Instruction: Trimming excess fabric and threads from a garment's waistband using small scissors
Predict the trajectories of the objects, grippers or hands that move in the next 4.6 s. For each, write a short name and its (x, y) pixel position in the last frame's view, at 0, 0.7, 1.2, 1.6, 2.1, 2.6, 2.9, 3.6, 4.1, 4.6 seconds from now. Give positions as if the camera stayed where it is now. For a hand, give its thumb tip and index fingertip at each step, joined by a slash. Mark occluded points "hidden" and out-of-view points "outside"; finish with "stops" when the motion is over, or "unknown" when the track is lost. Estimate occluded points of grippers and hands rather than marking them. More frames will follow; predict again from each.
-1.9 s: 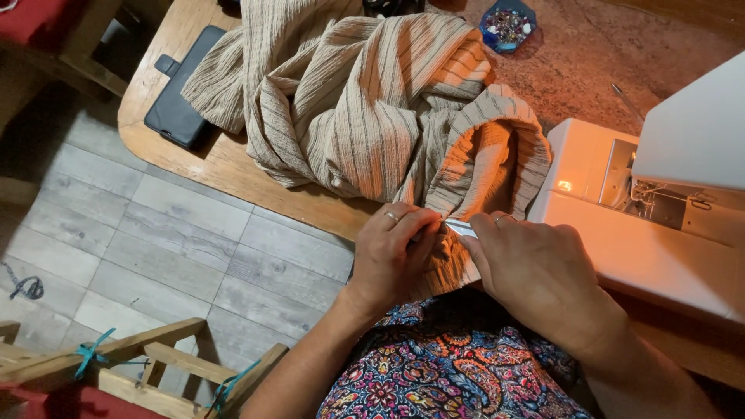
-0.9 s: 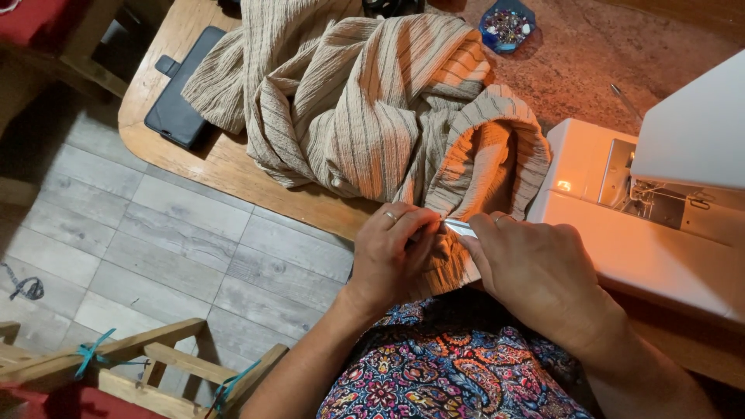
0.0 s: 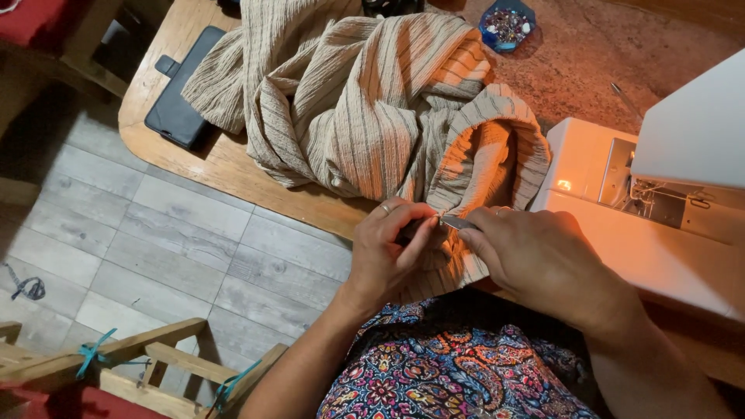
small blue-handled scissors: (466, 226) (466, 227) (466, 226) (465, 226) (465, 226) (466, 225) (465, 225) (465, 226) (477, 214) (469, 220)
right hand: (461, 239)/(469, 235) (461, 241)/(479, 237) (461, 240)/(482, 237) (459, 239)/(479, 234) (460, 239)/(477, 230) (454, 235)/(480, 235) (453, 236)/(479, 232) (457, 241)/(470, 236) (446, 221)/(463, 212) (447, 218)/(451, 209)

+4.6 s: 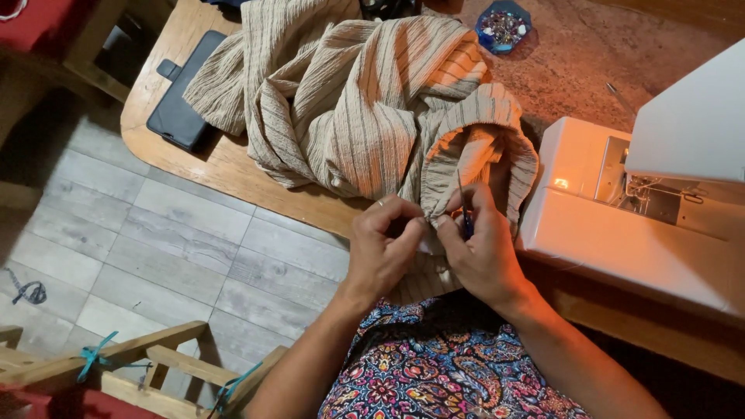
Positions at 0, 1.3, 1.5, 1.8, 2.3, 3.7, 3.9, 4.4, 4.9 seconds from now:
small blue-handled scissors: (467, 219) (464, 273) (464, 273) (467, 273) (467, 272) (467, 228) (470, 230) (467, 231) (484, 244)
left hand: (422, 219)/(424, 221) (435, 224)/(434, 224) (436, 224)/(437, 229) (437, 226)/(439, 229) (437, 226)/(440, 223) (427, 228)/(427, 238) (425, 225)/(430, 236) (426, 230)/(427, 240) (438, 236)/(438, 239)
right hand: (444, 217)/(448, 208) (459, 240)/(439, 267) (459, 242)/(441, 268) (460, 243)/(447, 267) (458, 239)/(443, 262) (440, 220)/(440, 232) (440, 217)/(443, 231) (444, 217)/(447, 237) (479, 227)/(464, 246)

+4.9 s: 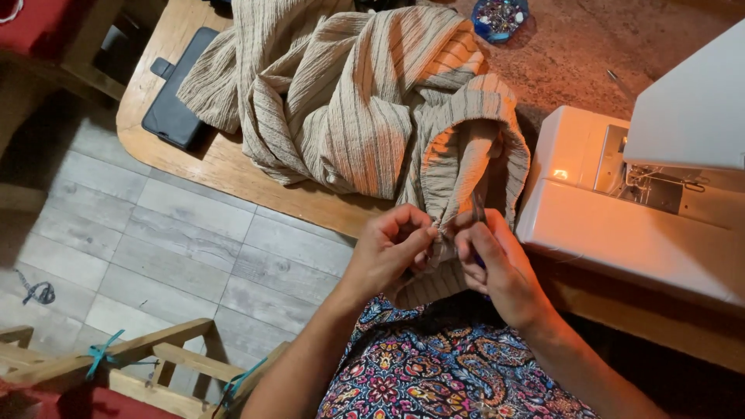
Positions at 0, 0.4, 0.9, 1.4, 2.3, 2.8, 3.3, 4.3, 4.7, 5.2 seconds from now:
small blue-handled scissors: (480, 239) (483, 279) (482, 277) (481, 274) (478, 272) (472, 225) (469, 222) (483, 269) stops
right hand: (474, 221)/(459, 241) (473, 247)/(451, 274) (472, 243)/(450, 272) (470, 238)/(448, 266) (464, 239)/(448, 261) (443, 217)/(444, 230) (442, 216)/(450, 232) (476, 232)/(449, 266) (472, 233)/(450, 269) (466, 234)/(449, 268)

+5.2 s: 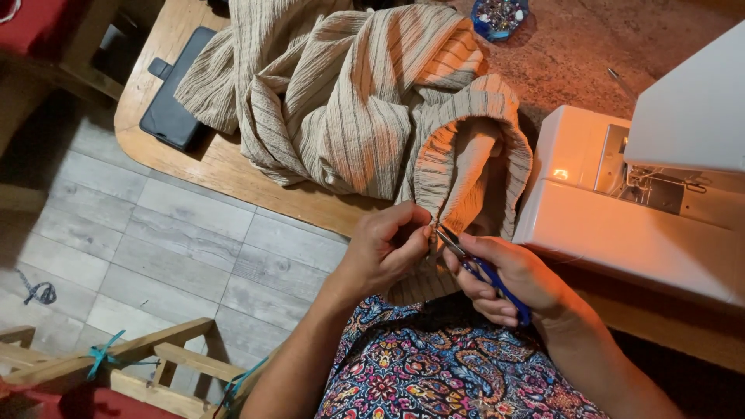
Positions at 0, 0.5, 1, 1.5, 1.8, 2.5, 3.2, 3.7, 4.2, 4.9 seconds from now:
small blue-handled scissors: (480, 270) (477, 273) (476, 272) (475, 272) (475, 273) (461, 226) (477, 251) (477, 275) (479, 275) (464, 257)
right hand: (465, 235)/(448, 270) (458, 239)/(446, 268) (456, 240)/(446, 266) (454, 240)/(447, 266) (453, 240)/(446, 266) (434, 220)/(439, 236) (469, 228)/(455, 234) (460, 238)/(441, 268) (461, 241)/(445, 269) (443, 253)/(444, 264)

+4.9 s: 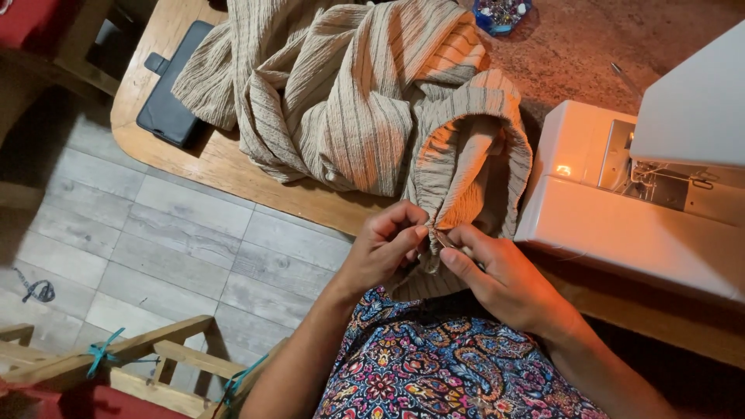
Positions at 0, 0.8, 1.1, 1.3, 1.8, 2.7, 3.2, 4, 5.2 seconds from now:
small blue-handled scissors: (466, 254) (465, 251) (465, 249) (465, 249) (479, 238) (468, 220) (463, 250) stops
right hand: (444, 249)/(445, 261) (447, 244)/(450, 263) (446, 243)/(448, 264) (444, 242)/(447, 262) (446, 234)/(451, 233) (443, 217)/(450, 233) (468, 246)/(459, 246) (447, 252)/(460, 267) (447, 246)/(451, 249)

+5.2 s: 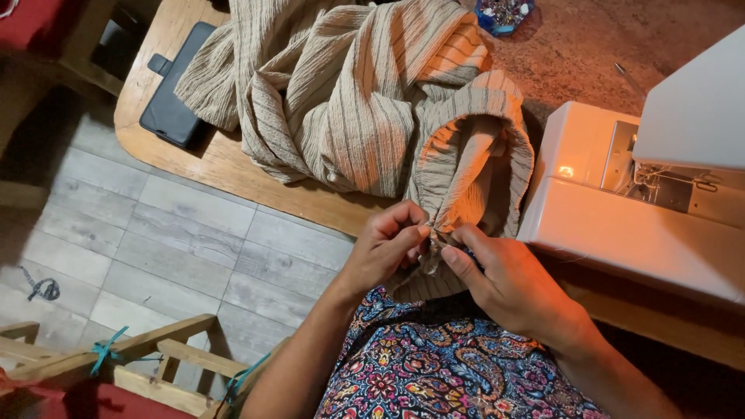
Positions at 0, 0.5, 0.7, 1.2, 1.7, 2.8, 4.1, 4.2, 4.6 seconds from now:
small blue-handled scissors: (462, 249) (463, 247) (463, 248) (476, 242) (468, 225) (471, 273) (468, 271) (455, 254) (447, 241)
right hand: (448, 247)/(453, 250) (446, 242)/(457, 254) (443, 241)/(456, 256) (454, 240)/(455, 245) (445, 217)/(447, 238) (460, 234)/(445, 279) (454, 236)/(448, 276) stops

